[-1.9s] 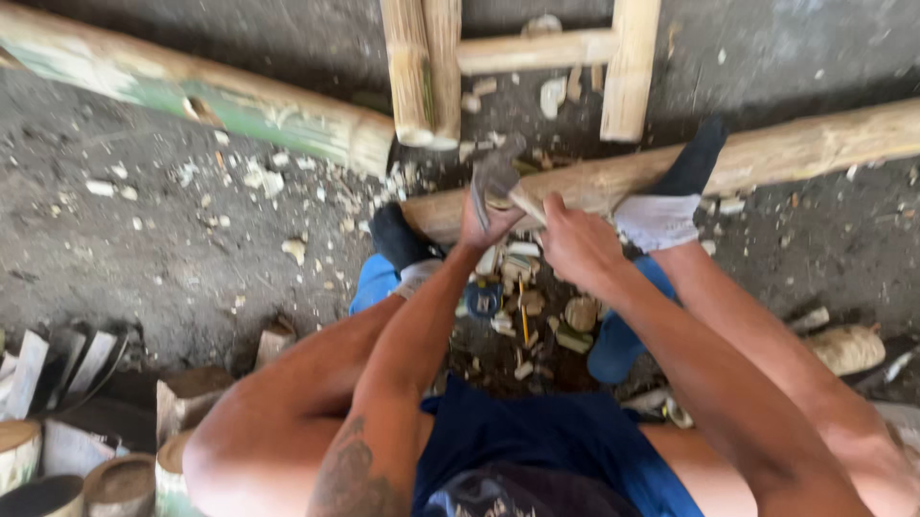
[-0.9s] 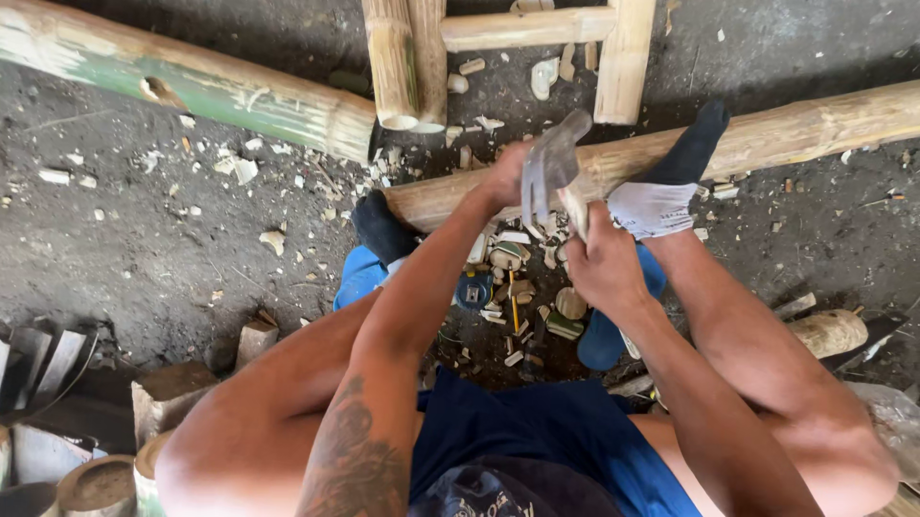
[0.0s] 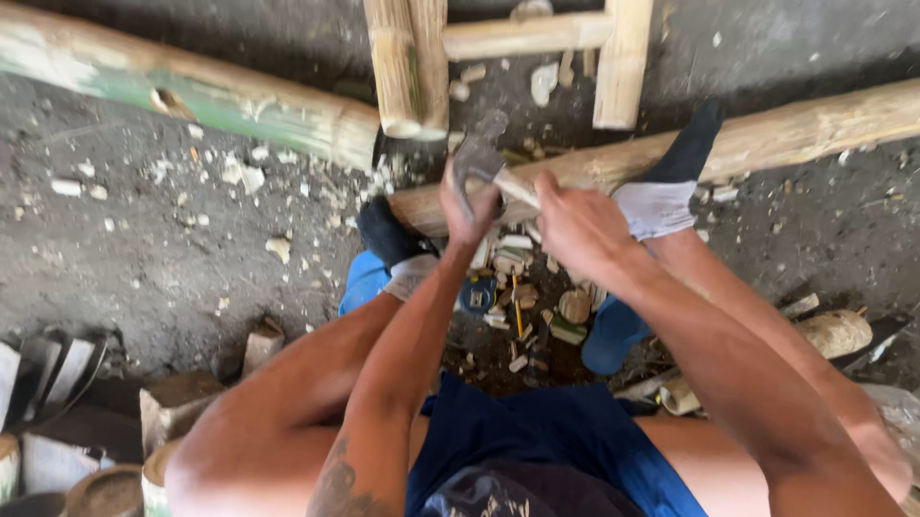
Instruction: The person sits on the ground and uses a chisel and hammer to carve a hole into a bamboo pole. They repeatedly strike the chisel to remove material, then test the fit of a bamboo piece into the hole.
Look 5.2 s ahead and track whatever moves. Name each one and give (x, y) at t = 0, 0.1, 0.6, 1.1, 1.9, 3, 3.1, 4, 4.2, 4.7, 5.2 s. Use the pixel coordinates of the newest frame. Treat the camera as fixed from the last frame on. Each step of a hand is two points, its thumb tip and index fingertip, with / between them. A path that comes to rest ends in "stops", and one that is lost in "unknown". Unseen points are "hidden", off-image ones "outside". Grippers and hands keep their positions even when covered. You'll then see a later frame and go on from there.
claw hammer with wooden handle: (492, 168) (487, 140) (527, 157) (528, 216) (595, 220) (577, 282) (523, 228) (582, 232) (566, 241) (514, 255) (605, 233)
chisel with wooden handle: hidden (470, 171) (442, 154) (483, 210) (483, 152) (511, 220) (490, 229) (517, 267) (495, 263) (486, 227) (489, 198)
left hand: (498, 169)/(479, 148) (500, 168)/(488, 165) (472, 157)/(462, 153) (509, 206)/(497, 183) (520, 175)/(494, 140) (521, 252)/(522, 202) (522, 242)/(519, 197) (509, 286)/(540, 255) (486, 283)/(517, 252) (492, 257)/(507, 205) (496, 234)/(510, 186)
right hand: (546, 205)/(549, 175) (550, 205)/(552, 180) (567, 219)/(576, 194) (555, 255)/(562, 227) (579, 244)/(595, 244) (554, 271)/(556, 247) (542, 255)/(554, 239) (585, 261)/(585, 266) (569, 274)/(580, 277) (534, 280)/(558, 269) (567, 247)/(563, 236)

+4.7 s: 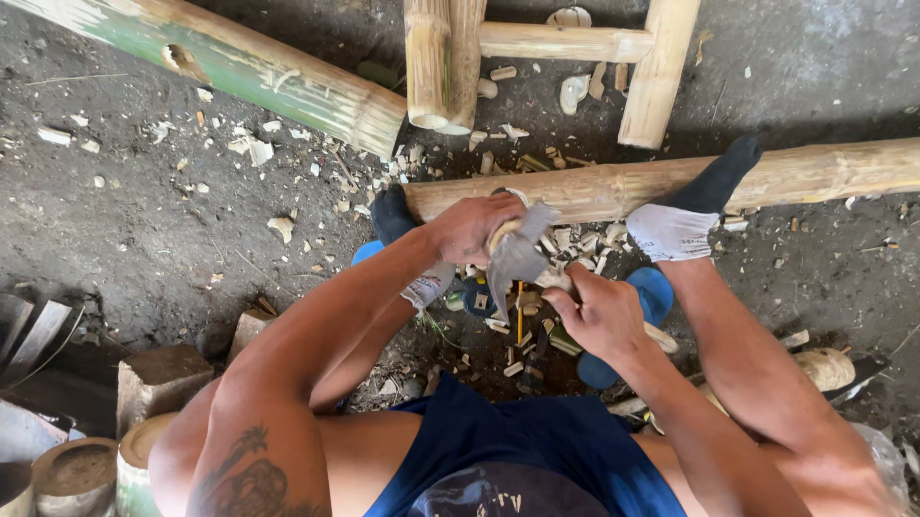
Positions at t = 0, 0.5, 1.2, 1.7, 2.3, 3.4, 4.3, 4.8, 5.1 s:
claw hammer with wooden handle: (532, 266) (638, 257) (637, 222) (629, 251) (549, 334) (549, 262) (540, 328) (541, 343) (559, 353)
chisel with wooden handle: (505, 234) (510, 205) (565, 194) (542, 264) (521, 277) (518, 218) (533, 265) (531, 266) (537, 253)
left hand: (506, 264)/(529, 215) (512, 242)/(533, 197) (581, 204)/(557, 167) (534, 257)/(565, 258) (520, 297)/(541, 285) (512, 248)/(546, 231) (519, 282)/(557, 266) (518, 274)/(553, 257) (522, 266)/(561, 236)
right hand: (549, 293)/(573, 285) (600, 266)/(593, 254) (628, 252)/(620, 245) (626, 279)/(633, 289) (560, 357)/(593, 351) (553, 302)/(578, 299) (556, 350)/(586, 345) (555, 355)/(585, 343) (560, 339)/(577, 333)

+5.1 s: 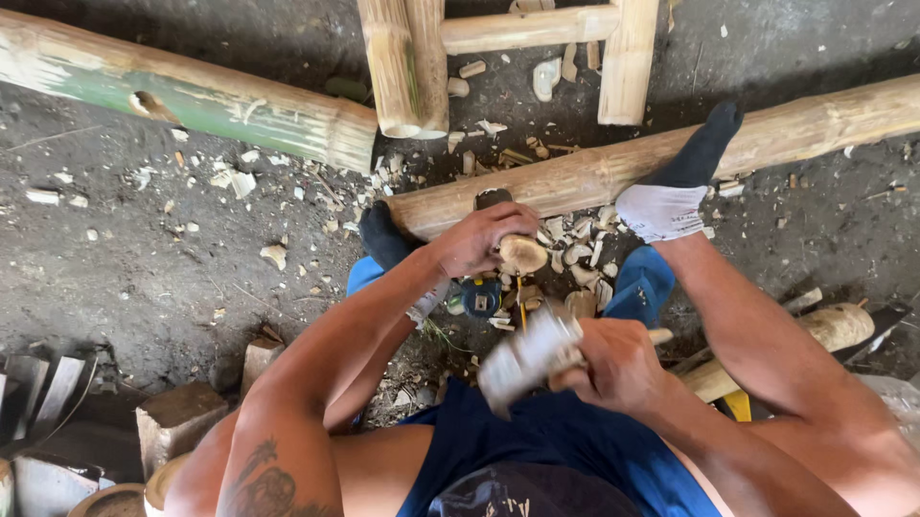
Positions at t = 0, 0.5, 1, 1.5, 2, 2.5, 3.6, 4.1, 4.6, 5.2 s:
claw hammer with wooden handle: (546, 352) (537, 239) (562, 236) (591, 272) (604, 284) (602, 295) (635, 315) (564, 254) (566, 281) (518, 301)
chisel with wooden handle: (519, 250) (508, 222) (517, 221) (520, 290) (548, 257) (552, 252) (529, 234) (539, 269) (487, 271) (479, 265)
left hand: (507, 264)/(540, 230) (511, 250)/(537, 215) (509, 242)/(541, 221) (520, 298)/(538, 293) (543, 285)/(580, 253) (539, 276)/(578, 244) (540, 257)/(552, 221) (534, 266)/(562, 230) (492, 274)/(513, 259) (486, 277)/(509, 252)
right hand: (545, 337)/(562, 329) (550, 276)/(570, 272) (571, 272)/(584, 269) (586, 297)/(597, 297) (600, 313)/(607, 305) (596, 318)/(607, 315) (596, 308)/(601, 303) (576, 283)/(584, 280) (577, 311)/(577, 303) (532, 326)/(567, 321)

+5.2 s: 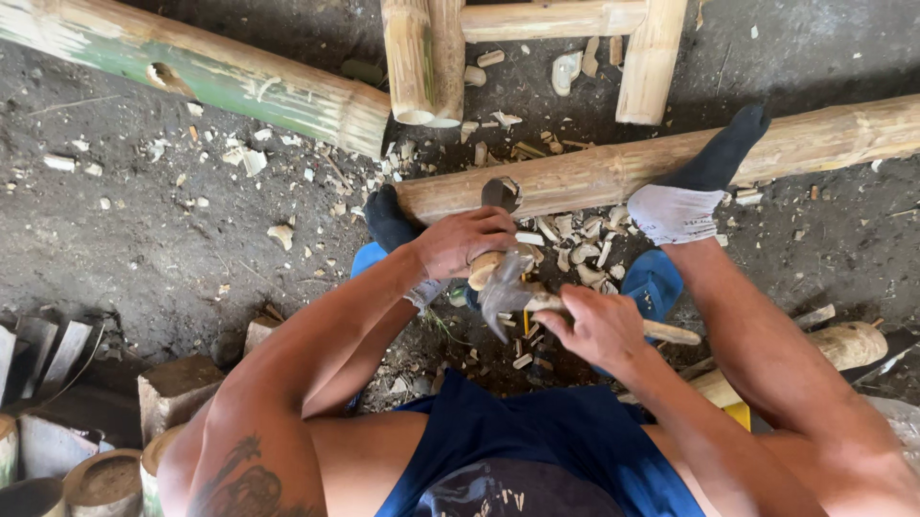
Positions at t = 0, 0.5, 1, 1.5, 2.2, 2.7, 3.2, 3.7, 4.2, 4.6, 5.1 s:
claw hammer with wooden handle: (525, 297) (512, 345) (503, 242) (555, 224) (548, 285) (508, 319) (497, 245) (547, 239) (590, 226) (579, 272) (516, 293)
chisel with wooden handle: (487, 258) (490, 252) (506, 219) (509, 255) (480, 257) (474, 250) (500, 219) (510, 198) (510, 256) (513, 256) (507, 229)
left hand: (494, 271)/(519, 247) (498, 261)/(513, 235) (510, 241)/(521, 208) (509, 263)/(538, 240) (479, 260)/(507, 244) (486, 256)/(505, 238) (503, 234)/(516, 209) (503, 218)/(524, 182) (488, 255)/(522, 239) (509, 257)/(531, 240) (493, 236)/(530, 219)
right hand: (538, 323)/(574, 321) (511, 346)/(544, 316) (514, 281)/(546, 283) (573, 250)/(583, 240) (559, 312)/(582, 305) (521, 328)/(553, 315) (517, 276)/(547, 278) (554, 260)/(569, 252) (597, 260)/(606, 263) (586, 300)/(608, 307) (534, 301)/(553, 299)

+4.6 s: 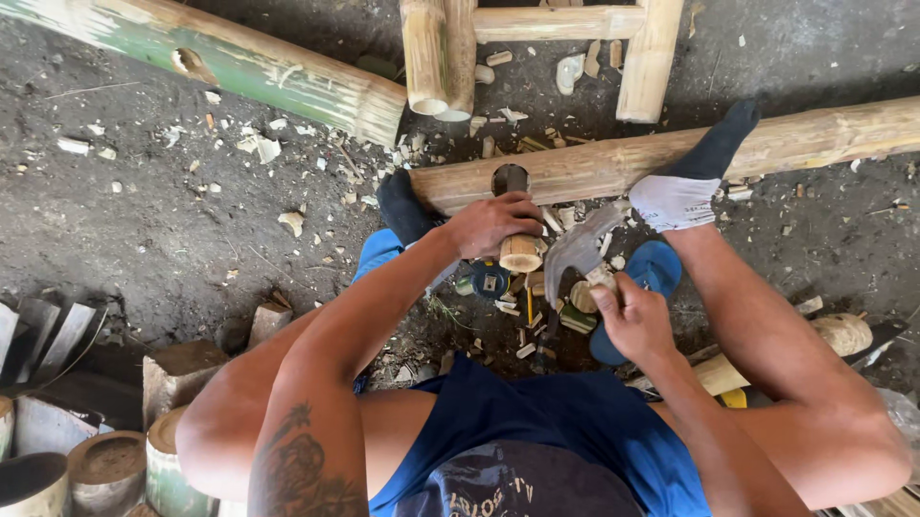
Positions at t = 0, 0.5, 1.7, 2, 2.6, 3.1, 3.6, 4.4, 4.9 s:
claw hammer with wooden handle: (586, 258) (525, 280) (540, 298) (555, 253) (560, 202) (573, 160) (563, 264) (608, 280) (608, 280)
chisel with wooden handle: (520, 247) (517, 216) (513, 225) (527, 191) (514, 180) (515, 178) (509, 78) (490, 106) (473, 99)
small pale bamboo chip: hidden hidden hidden hidden hidden hidden hidden (521, 188) (610, 59)
left hand: (517, 247)/(539, 231) (501, 228)/(538, 211) (501, 238)/(532, 216) (523, 212)/(540, 188) (512, 208)/(525, 176) (518, 195)/(521, 165) (516, 108)/(502, 71) (491, 136)/(497, 101) (474, 108)/(476, 92)
right hand: (592, 289)/(612, 297) (542, 286)/(561, 286) (539, 303)/(567, 293) (550, 248)/(567, 244) (574, 230)/(587, 235) (591, 202)/(594, 211) (573, 260)/(581, 258) (519, 173)/(525, 176) (500, 201)/(499, 197)

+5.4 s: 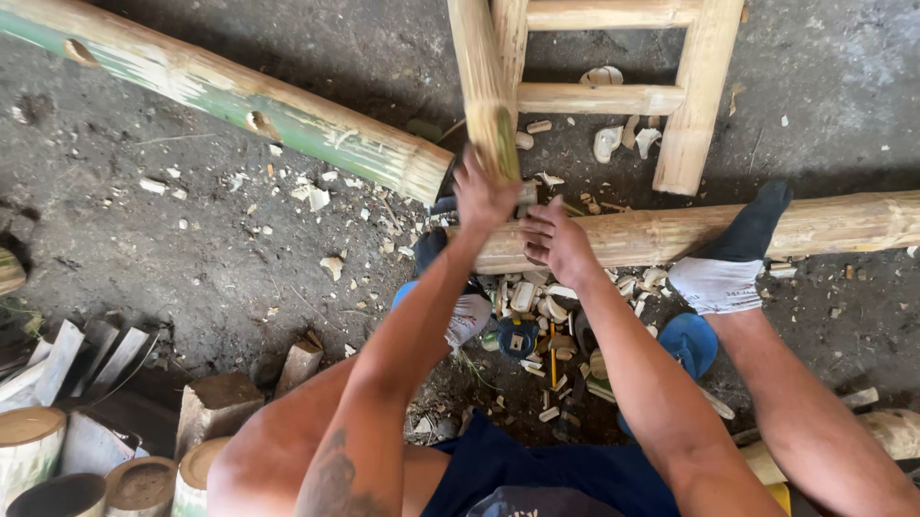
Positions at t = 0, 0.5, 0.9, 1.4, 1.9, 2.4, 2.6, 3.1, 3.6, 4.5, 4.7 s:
claw hammer with wooden handle: (640, 359) (640, 359) (628, 347) (623, 340) (671, 297) (804, 288) outside (756, 258) (758, 242) (783, 247) (737, 189)
short bamboo tube: (482, 79) (510, 187) (567, 189) (560, 432) (548, 269) (586, 197) (590, 184) (630, 237) (638, 251) (634, 241) (626, 241)
left hand: (512, 186)/(466, 149) (546, 248)/(538, 231) (589, 304)/(587, 240) (572, 340)/(576, 298) (556, 324)/(566, 277) (555, 289)/(571, 232) (553, 284)/(574, 223) (647, 294)/(617, 170) (675, 267)/(654, 162) (654, 263)/(621, 173) (646, 270)/(618, 177)
right hand: (555, 198)/(527, 212) (596, 316)/(570, 264) (615, 357)/(623, 329) (623, 352)/(635, 334) (660, 315)/(661, 319) (754, 340)/(756, 336) (905, 423)/outside (836, 374)/(837, 353) (841, 356)/(857, 310) (867, 356)/outside (828, 331)/(841, 295)

